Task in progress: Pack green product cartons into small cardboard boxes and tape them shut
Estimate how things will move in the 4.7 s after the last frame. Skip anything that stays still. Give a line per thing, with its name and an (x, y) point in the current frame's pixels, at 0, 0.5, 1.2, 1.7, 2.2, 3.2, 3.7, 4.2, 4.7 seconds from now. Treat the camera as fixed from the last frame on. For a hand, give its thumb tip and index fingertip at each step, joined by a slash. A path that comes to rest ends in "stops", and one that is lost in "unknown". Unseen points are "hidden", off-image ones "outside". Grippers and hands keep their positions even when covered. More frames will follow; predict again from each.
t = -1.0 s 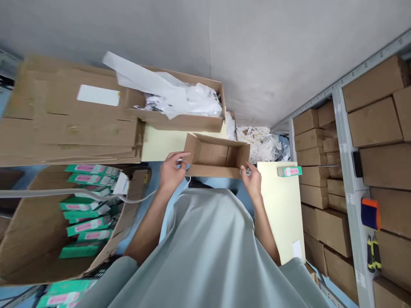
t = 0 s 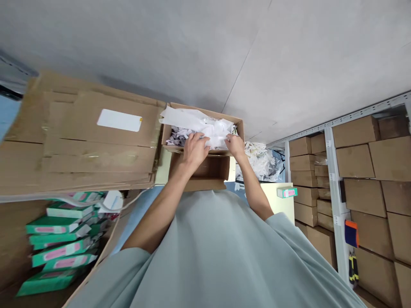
white packing paper sheet: (191, 121) (192, 127) (202, 180) (200, 176) (189, 162) (193, 163) stops
white packing paper sheet: hidden hidden (215, 141) (215, 141) (215, 141) (219, 154) (210, 171) (205, 168) (212, 169)
left hand: (209, 146)/(211, 141) (195, 135)/(194, 139) (205, 177)/(203, 173) (199, 174)/(199, 170) (190, 175)/(195, 164) (220, 163)/(219, 162) (213, 173)/(211, 172) (199, 177)/(200, 174) (200, 167)/(202, 163)
right hand: (226, 140)/(225, 138) (229, 138)/(227, 135) (201, 176)/(206, 174) (200, 177)/(200, 180) (187, 164)/(189, 167) (231, 158)/(229, 163) (212, 178)/(209, 176) (206, 173)/(206, 172) (208, 150)/(206, 149)

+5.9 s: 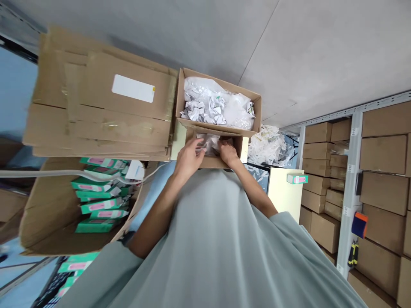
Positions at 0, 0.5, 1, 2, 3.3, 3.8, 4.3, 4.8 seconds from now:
small cardboard box: (213, 149) (215, 149) (255, 174) (294, 216) (309, 222) (302, 222) (288, 214) (298, 220)
green product carton: (297, 179) (297, 179) (297, 179) (297, 179) hidden (305, 221) (290, 214) (296, 218)
white packing paper sheet: (203, 142) (206, 146) (249, 170) (299, 210) (312, 217) hidden hidden hidden
white packing paper sheet: hidden (224, 148) (261, 177) (297, 219) (313, 229) hidden hidden hidden
white packing paper sheet: (214, 144) (216, 146) (254, 172) (295, 213) (313, 223) hidden hidden hidden
left hand: (204, 149)/(205, 141) (192, 151)/(190, 149) (240, 166)/(239, 163) (298, 203)/(297, 198) unknown
right hand: (224, 148)/(218, 142) (245, 156)/(244, 157) (274, 190)/(270, 190) (295, 223)/(296, 221) (316, 239)/(318, 235) (306, 239)/(316, 232) (297, 230)/(295, 222) (299, 236)/(298, 235)

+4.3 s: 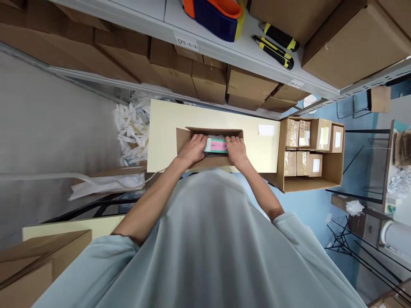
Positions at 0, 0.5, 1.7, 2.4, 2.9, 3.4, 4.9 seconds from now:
small cardboard box: (215, 148) (214, 149) (85, 287) outside outside stops
green product carton: (216, 145) (214, 147) (85, 284) outside outside hidden hidden
left hand: (201, 152)/(209, 139) (197, 147)/(198, 136) (71, 307)/(79, 304) outside outside outside outside/(84, 294)
right hand: (233, 145)/(227, 139) (238, 149)/(238, 147) (141, 228)/(149, 226) outside outside outside outside

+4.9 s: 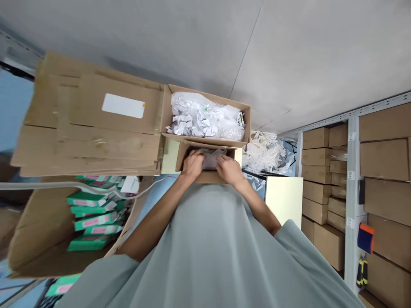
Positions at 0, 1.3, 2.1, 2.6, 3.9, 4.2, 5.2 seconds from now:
small cardboard box: (207, 163) (205, 161) (251, 195) (294, 232) (291, 228) (293, 228) (295, 228)
white packing paper sheet: (211, 159) (206, 158) (248, 190) (287, 224) (288, 225) (288, 225) hidden
left hand: (203, 159)/(208, 159) (188, 161)/(179, 151) (235, 183)/(236, 183) (286, 212)/(285, 210) (285, 224)/(282, 222) (288, 226)/(282, 225) (291, 213)/(288, 210)
right hand: (218, 161)/(216, 159) (227, 156)/(233, 156) (264, 211)/(261, 213) (291, 245)/(287, 244) (276, 244)/(284, 238) (281, 244)/(284, 238) (293, 240)/(290, 238)

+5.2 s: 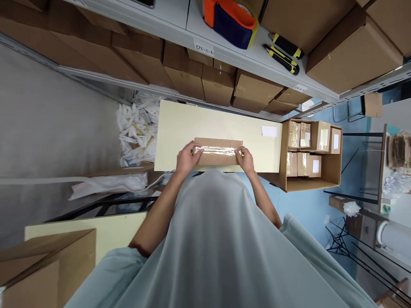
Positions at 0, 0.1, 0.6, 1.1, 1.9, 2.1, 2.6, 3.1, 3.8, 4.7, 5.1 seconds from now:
small cardboard box: (218, 152) (218, 150) (225, 143) stops
orange and blue tape dispenser: (230, 21) (230, 21) (230, 21) (230, 21) (223, 22) (211, 90) (217, 135) (208, 151) (201, 153) (212, 165) (224, 150)
left hand: (201, 149)/(201, 147) (202, 148)/(200, 146) (209, 141)/(208, 138) (208, 125)/(212, 122) (220, 86)/(224, 82) (209, 118)/(207, 114) (209, 152)/(209, 147) (182, 143)/(186, 129) (176, 151)/(184, 150) (182, 156)/(186, 159) (191, 142)/(189, 143)
right hand: (236, 151)/(235, 152) (235, 150)/(236, 151) (241, 143)/(241, 142) (239, 120)/(241, 117) (233, 47)/(233, 32) (213, 103)/(214, 94) (210, 146)/(210, 142) (207, 166)/(211, 158) (208, 170)/(212, 162) (212, 179)/(223, 178) (230, 159)/(237, 158)

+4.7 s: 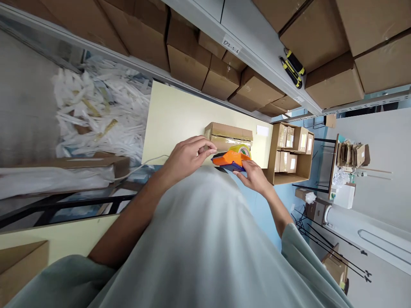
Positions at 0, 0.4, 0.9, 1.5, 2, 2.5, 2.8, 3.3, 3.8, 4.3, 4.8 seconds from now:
orange and blue tape dispenser: (232, 159) (242, 146) (236, 137) (233, 137) (234, 141) (235, 140) (269, 142) (261, 143) (262, 131) (264, 114) (256, 31)
left hand: (215, 150)/(214, 153) (206, 136)/(201, 137) (207, 134)/(202, 136) (210, 133)/(206, 136) (215, 136)/(209, 136) (209, 134)/(205, 135) (205, 134)/(201, 133) (202, 135)/(201, 134) (205, 134)/(203, 133) (262, 123)/(264, 115) (267, 79)/(277, 62)
right hand: (231, 172)/(237, 172) (245, 155)/(249, 154) (234, 142)/(244, 142) (229, 142)/(241, 142) (230, 144)/(242, 145) (231, 143)/(238, 142) (267, 147)/(271, 147) (259, 148)/(264, 147) unknown

